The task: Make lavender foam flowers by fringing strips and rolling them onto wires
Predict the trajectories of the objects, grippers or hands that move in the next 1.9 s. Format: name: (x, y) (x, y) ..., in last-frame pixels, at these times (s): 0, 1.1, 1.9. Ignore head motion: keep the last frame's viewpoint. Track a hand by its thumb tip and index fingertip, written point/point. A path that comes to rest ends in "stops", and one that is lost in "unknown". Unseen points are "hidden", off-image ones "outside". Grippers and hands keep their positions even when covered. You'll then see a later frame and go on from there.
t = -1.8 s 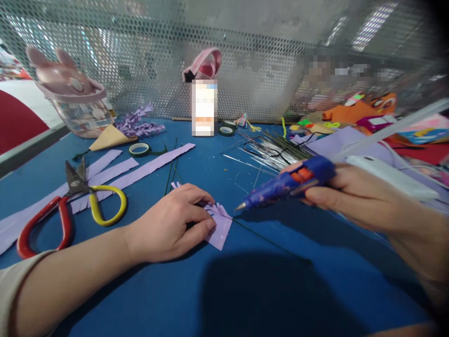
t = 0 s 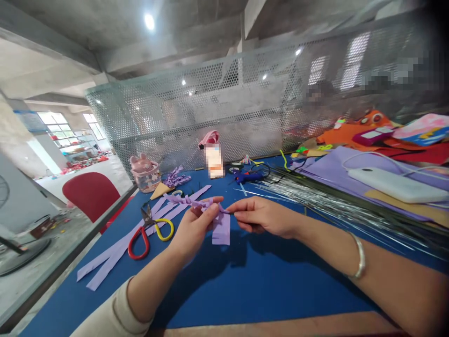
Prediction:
left hand: (216, 204)/(221, 201) (222, 213)/(218, 208) (217, 208)/(214, 207)
right hand: (231, 215)/(224, 216) (229, 212)/(239, 215) (232, 204)/(232, 216)

